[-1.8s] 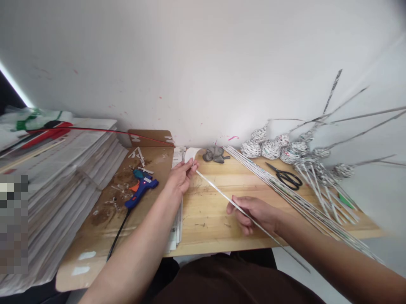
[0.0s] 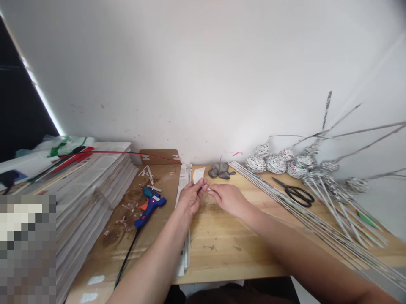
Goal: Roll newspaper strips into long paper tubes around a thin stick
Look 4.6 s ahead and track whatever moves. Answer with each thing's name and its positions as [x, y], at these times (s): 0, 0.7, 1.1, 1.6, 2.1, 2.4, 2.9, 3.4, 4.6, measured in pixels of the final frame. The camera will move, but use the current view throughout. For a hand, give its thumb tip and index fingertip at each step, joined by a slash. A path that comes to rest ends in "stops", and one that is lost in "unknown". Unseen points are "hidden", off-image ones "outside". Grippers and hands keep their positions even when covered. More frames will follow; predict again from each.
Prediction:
rolled newspaper tube: [249, 215] [250, 209] [252, 212] [255, 212] [253, 205] [257, 212] stops

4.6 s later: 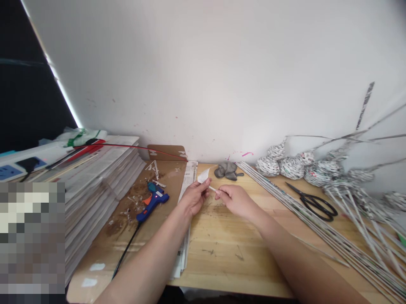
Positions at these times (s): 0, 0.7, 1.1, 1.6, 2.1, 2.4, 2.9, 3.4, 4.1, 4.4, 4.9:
rolled newspaper tube: [265, 220] [267, 214] [266, 218] [268, 222] [266, 217] [267, 215] [268, 221] [268, 226] [266, 229] [268, 224] [267, 222]

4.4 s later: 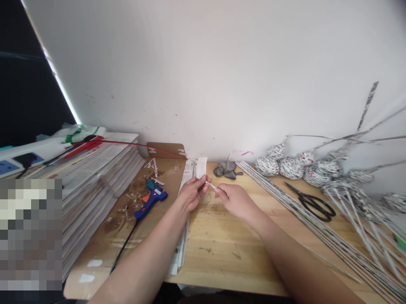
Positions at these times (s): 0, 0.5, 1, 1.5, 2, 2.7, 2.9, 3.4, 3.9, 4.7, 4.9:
rolled newspaper tube: [265, 223] [264, 221] [260, 225] [255, 217] [256, 223] [253, 224] [256, 218] [255, 219] [254, 223] [245, 213] [248, 215]
left hand: [206, 177]/[207, 177] [205, 176]/[206, 176] [203, 174]/[204, 175] stops
right hand: [217, 189]/[218, 197] [215, 188]/[216, 197] [213, 184]/[215, 193] [212, 185]/[212, 199] [209, 180]/[208, 192] [209, 188]/[213, 198] [214, 192]/[219, 194] [212, 185]/[216, 196] stops

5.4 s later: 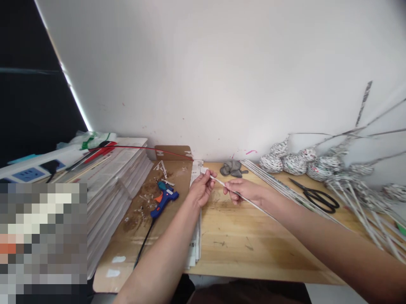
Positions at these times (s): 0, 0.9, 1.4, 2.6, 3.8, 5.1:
rolled newspaper tube: [259, 209] [262, 214] [262, 216] [261, 219] [262, 226] [260, 223]

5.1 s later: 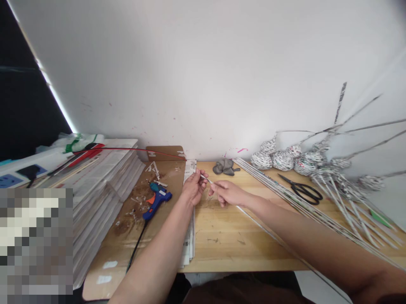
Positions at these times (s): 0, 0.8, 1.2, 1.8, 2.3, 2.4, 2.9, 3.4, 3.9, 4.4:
rolled newspaper tube: [250, 218] [251, 218] [249, 221] [261, 227] [256, 241] [251, 244] [227, 259] [210, 261] [182, 273] [179, 277]
blue hot glue gun: [159, 198] [159, 198] [159, 198] [159, 198] [159, 198] [159, 198] [159, 198] [159, 198] [156, 197] [158, 189]
left hand: [199, 169]/[203, 172] [202, 170]/[206, 173] [203, 171]/[206, 172] [210, 175]/[213, 173] [202, 193]/[205, 191] [201, 199]/[203, 195] [192, 216]/[193, 216] [178, 226]/[177, 222] [145, 247]/[147, 245] [135, 250]/[132, 247]
right hand: [211, 185]/[212, 194] [210, 184]/[213, 193] [212, 184]/[212, 194] [224, 190]/[225, 203] [216, 210]/[216, 223] [215, 214]/[217, 230] [179, 229]/[186, 212] [169, 219]/[178, 221] [137, 210]/[156, 218] [152, 198]/[157, 201]

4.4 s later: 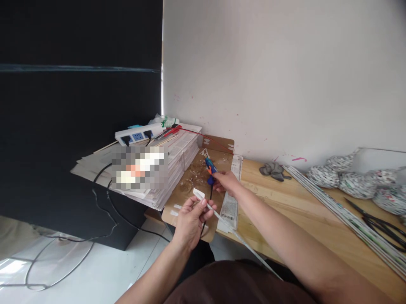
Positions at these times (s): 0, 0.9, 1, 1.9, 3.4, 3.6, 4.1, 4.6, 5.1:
rolled newspaper tube: [235, 232] [239, 226] [238, 223] [238, 218] [236, 218] [231, 219] [224, 227] stops
blue hot glue gun: [211, 171] [242, 160] [245, 163] [238, 183] [242, 168] [230, 169] [218, 171] [217, 169] [224, 173]
left hand: [206, 201]/[202, 200] [212, 190]/[209, 189] [212, 187]/[209, 185] [212, 180]/[209, 177] [209, 181]/[204, 180] [205, 185]/[199, 182] [196, 195]/[191, 191] [199, 199]/[193, 195] [201, 198]/[196, 195]
right hand: [211, 175]/[213, 178] [239, 170]/[233, 164] [243, 172]/[233, 167] [236, 193]/[233, 193] [240, 171]/[238, 176] [229, 170]/[226, 177] [211, 173]/[210, 176] [212, 173]/[211, 171] [211, 212]/[211, 216]

